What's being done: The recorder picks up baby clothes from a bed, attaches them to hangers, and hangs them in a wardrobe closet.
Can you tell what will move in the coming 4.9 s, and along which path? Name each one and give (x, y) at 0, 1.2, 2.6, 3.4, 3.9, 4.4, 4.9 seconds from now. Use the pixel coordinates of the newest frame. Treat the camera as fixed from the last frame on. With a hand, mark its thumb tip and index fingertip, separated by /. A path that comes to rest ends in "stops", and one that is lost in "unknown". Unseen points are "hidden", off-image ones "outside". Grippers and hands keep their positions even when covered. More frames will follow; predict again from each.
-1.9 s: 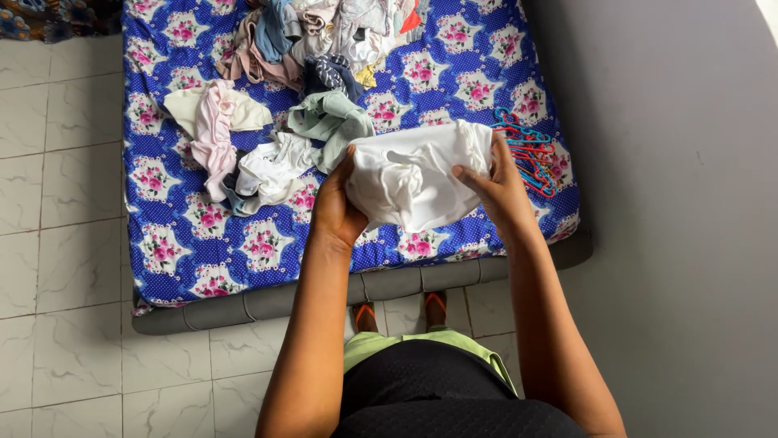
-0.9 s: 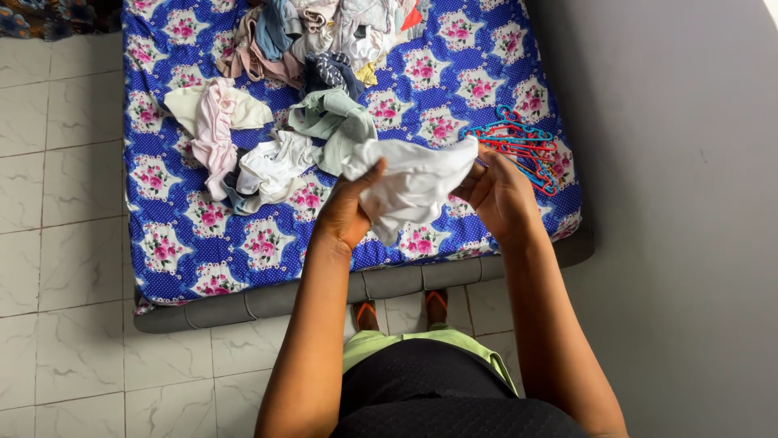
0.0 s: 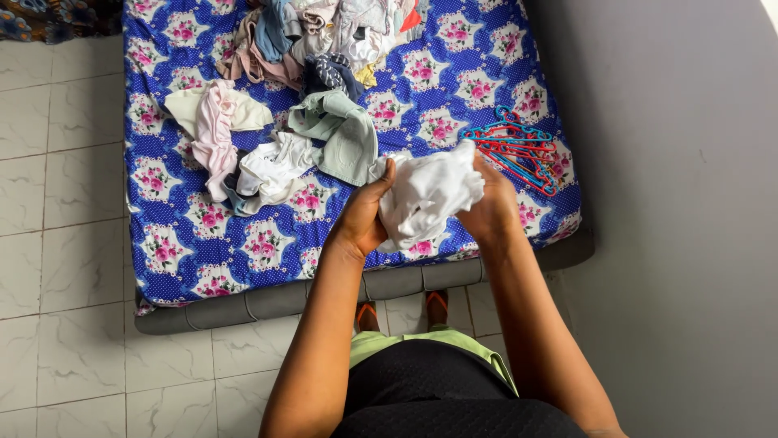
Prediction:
white baby garment: (428, 195) (428, 174) (393, 206) (395, 190) (404, 198) stops
left hand: (387, 164)/(414, 168) (388, 150)/(384, 134) (389, 153)/(388, 148) (380, 157)/(363, 154) (399, 162)/(392, 146) (398, 156)/(399, 143) (399, 156)/(401, 150)
right hand: (471, 152)/(450, 150) (500, 130)/(424, 138) (430, 176)/(424, 150) (407, 149)/(406, 148) (415, 149)/(414, 146) (413, 164)/(410, 155) (408, 162)/(413, 156)

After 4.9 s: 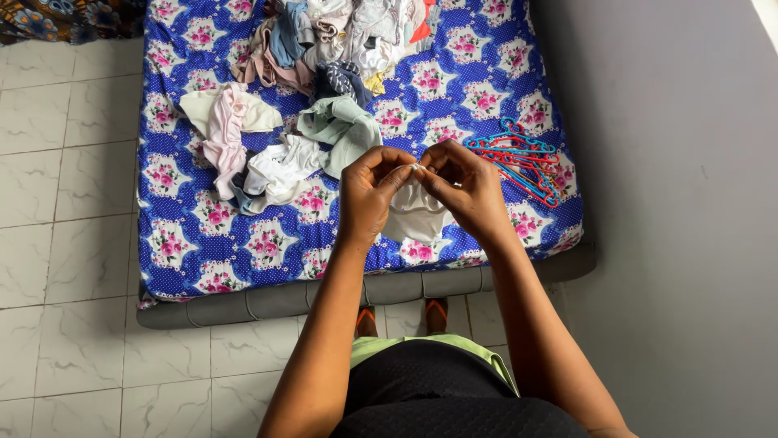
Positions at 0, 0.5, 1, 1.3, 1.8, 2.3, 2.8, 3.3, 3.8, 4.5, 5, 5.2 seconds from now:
left hand: (409, 167)/(411, 160) (411, 170)/(413, 158) (424, 174)/(417, 166) (424, 179)/(417, 173) (422, 183)/(414, 175) (419, 174)/(414, 170) (426, 173)/(424, 167) (425, 181)/(419, 174) (423, 174)/(424, 166) (422, 187)/(420, 177) (420, 178)/(422, 167) (421, 177)/(421, 167)
right hand: (418, 173)/(423, 167) (430, 170)/(429, 162) (435, 169)/(434, 165) (433, 176)/(430, 169) (429, 183)/(425, 177) (428, 181)/(429, 169) (431, 179)/(435, 165) (428, 185)/(434, 155) (429, 176)/(438, 168) (430, 189)/(437, 175) (430, 179)/(437, 168) (432, 178)/(440, 167)

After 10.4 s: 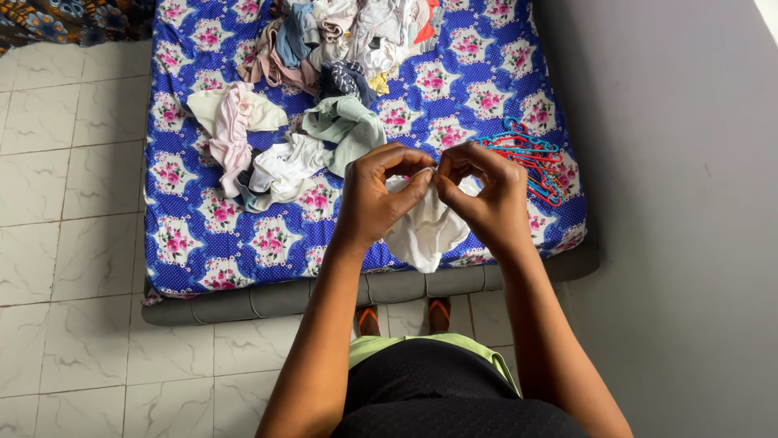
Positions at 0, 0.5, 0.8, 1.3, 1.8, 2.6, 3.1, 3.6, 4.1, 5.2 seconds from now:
white baby garment: (427, 224) (425, 218) (425, 222) (426, 196) (426, 212) (423, 205) (428, 220) (425, 215) (430, 210) (434, 207)
left hand: (427, 176)/(430, 165) (431, 181)/(431, 172) (426, 164)/(425, 159) (417, 152)/(420, 138) (432, 161)/(421, 154) (421, 161)/(426, 162) (430, 175)/(430, 170) (414, 170)/(420, 167) (428, 158)/(420, 149) (429, 161)/(428, 155)
right hand: (440, 176)/(446, 165) (436, 190)/(442, 179) (438, 171)/(445, 158) (434, 161)/(440, 146) (438, 166)/(440, 153) (439, 158)/(446, 153) (447, 165)/(449, 165) (442, 167)/(443, 155) (444, 159)/(442, 150) (438, 165)/(439, 153)

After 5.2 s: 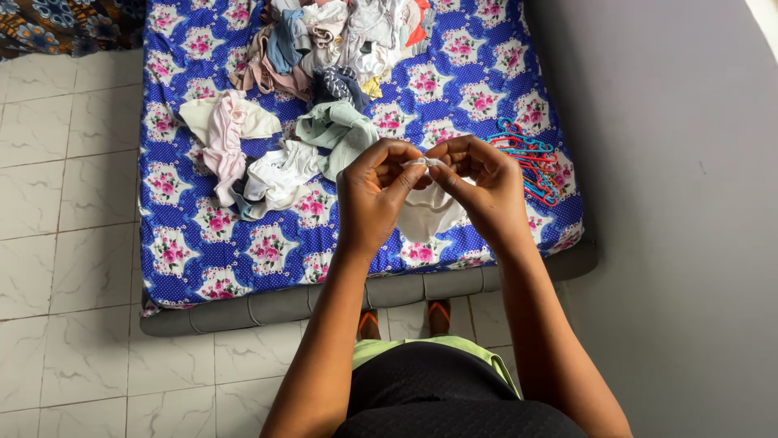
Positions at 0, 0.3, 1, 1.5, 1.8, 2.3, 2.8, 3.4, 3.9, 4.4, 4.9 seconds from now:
white baby garment: (428, 211) (432, 211) (431, 207) (433, 217) (425, 218) (433, 215) (423, 227) (424, 201) (392, 159) (415, 139) (412, 146)
blue plastic hanger: (513, 141) (513, 141) (513, 141) (513, 141) (513, 141) (513, 141) (513, 141) (513, 141) (513, 141) (513, 141) (492, 148)
left hand: (422, 165)/(420, 158) (424, 166)/(417, 158) (421, 168)/(417, 160) (425, 176)/(423, 168) (420, 173)/(416, 164) (425, 180)/(424, 167) (424, 171)/(423, 164) (388, 166)/(383, 162) (393, 155)/(405, 158) (381, 123)/(404, 121) (385, 135)/(405, 136)
right hand: (431, 169)/(431, 156) (432, 168)/(432, 157) (434, 165)/(432, 160) (436, 171)/(433, 165) (435, 170)/(429, 161) (435, 175)/(440, 166) (428, 177)/(435, 156) (448, 180)/(444, 160) (417, 187)/(423, 175) (447, 154)/(441, 149) (457, 145)/(471, 141)

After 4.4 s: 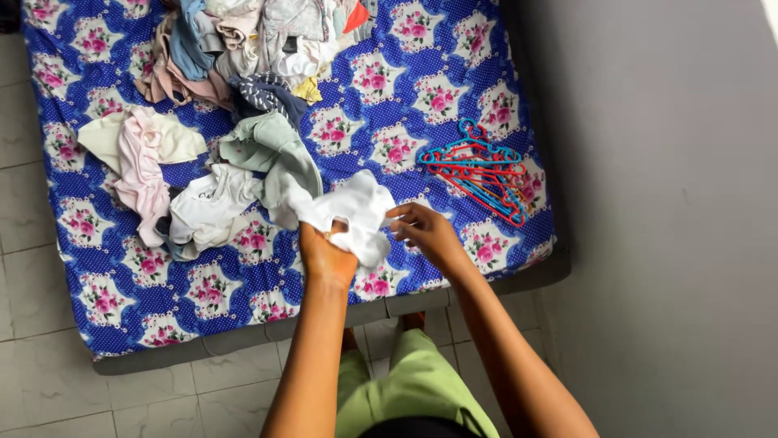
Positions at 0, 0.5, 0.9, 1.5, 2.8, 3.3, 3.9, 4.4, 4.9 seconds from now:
white baby garment: (350, 213) (352, 208) (338, 223) (315, 209) (364, 339) (315, 346) (343, 341) (343, 313) (326, 327)
blue plastic hanger: (470, 151) (461, 154) (475, 148) (400, 203) (382, 268) (334, 282) (353, 275) (397, 244) (341, 261)
left hand: (303, 203)/(335, 190) (316, 202)/(343, 196) (308, 225)/(326, 214) (250, 237)/(286, 206) (326, 317)/(344, 299) (271, 325)/(300, 302) (304, 306)/(333, 280) (315, 314)/(335, 282) (332, 313)/(340, 294)
right hand: (391, 229)/(385, 216) (421, 153)/(437, 145) (448, 141)/(450, 151) (407, 185)/(389, 196) (373, 295)/(369, 285) (335, 318)/(328, 305) (363, 315)/(354, 306) (396, 295)/(392, 272) (354, 317)/(368, 302)

